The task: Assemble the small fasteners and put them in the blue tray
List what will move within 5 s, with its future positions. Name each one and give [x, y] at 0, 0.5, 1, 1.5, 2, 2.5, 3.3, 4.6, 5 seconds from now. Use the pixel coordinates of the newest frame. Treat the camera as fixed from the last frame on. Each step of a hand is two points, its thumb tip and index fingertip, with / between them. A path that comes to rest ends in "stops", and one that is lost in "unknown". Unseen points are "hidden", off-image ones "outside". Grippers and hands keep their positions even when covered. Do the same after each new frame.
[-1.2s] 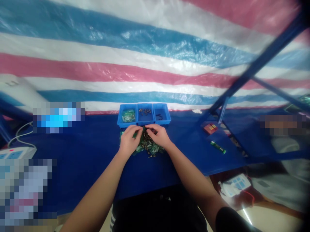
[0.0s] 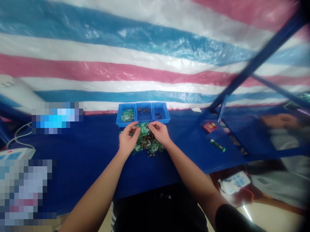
right hand: [149, 125]/[149, 127] [150, 124]/[148, 125] [149, 125]/[150, 127] [148, 126]/[150, 128] [150, 126]/[151, 124] [151, 125]/[152, 120] [148, 127]/[148, 125] [149, 126]/[150, 121] [149, 127]/[148, 125]

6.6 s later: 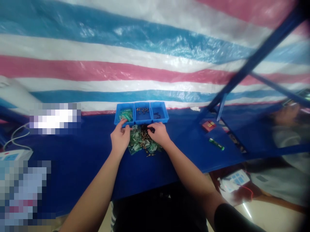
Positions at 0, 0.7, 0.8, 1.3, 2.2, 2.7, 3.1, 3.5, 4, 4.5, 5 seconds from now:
left hand: [128, 126]/[127, 121] [135, 130]/[137, 127] [134, 129]/[137, 127] [135, 130]/[138, 127] [140, 132]/[142, 128] [142, 132]/[142, 129] [140, 131]/[140, 129] stops

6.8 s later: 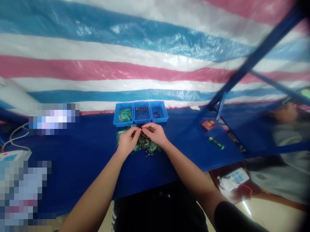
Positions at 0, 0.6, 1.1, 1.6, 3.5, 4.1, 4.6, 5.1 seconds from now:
small dark fastener: [141, 129] [142, 129] [141, 129] [160, 116] hidden hidden hidden hidden
right hand: [143, 130]/[142, 129] [143, 130]/[142, 127] [143, 129]/[142, 127] [161, 116]/[161, 116] unknown

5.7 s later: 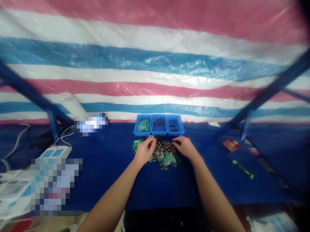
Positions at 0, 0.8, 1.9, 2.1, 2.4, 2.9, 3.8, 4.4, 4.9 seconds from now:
right hand: [173, 143]/[172, 142] [166, 143]/[164, 141] [162, 145]/[161, 142] stops

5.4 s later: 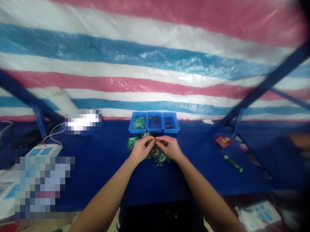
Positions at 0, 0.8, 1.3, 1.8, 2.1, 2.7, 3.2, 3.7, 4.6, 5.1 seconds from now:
small dark fastener: hidden hidden hidden hidden hidden hidden hidden hidden [162, 135] [158, 140]
right hand: [157, 143]/[155, 139] [157, 142]/[155, 138] [157, 143]/[156, 139] [161, 139]/[161, 127] [162, 140]/[161, 137] [159, 142]/[160, 141] [162, 140]/[161, 140] [163, 141]/[160, 139] [166, 137]/[162, 136] [159, 142]/[160, 134]

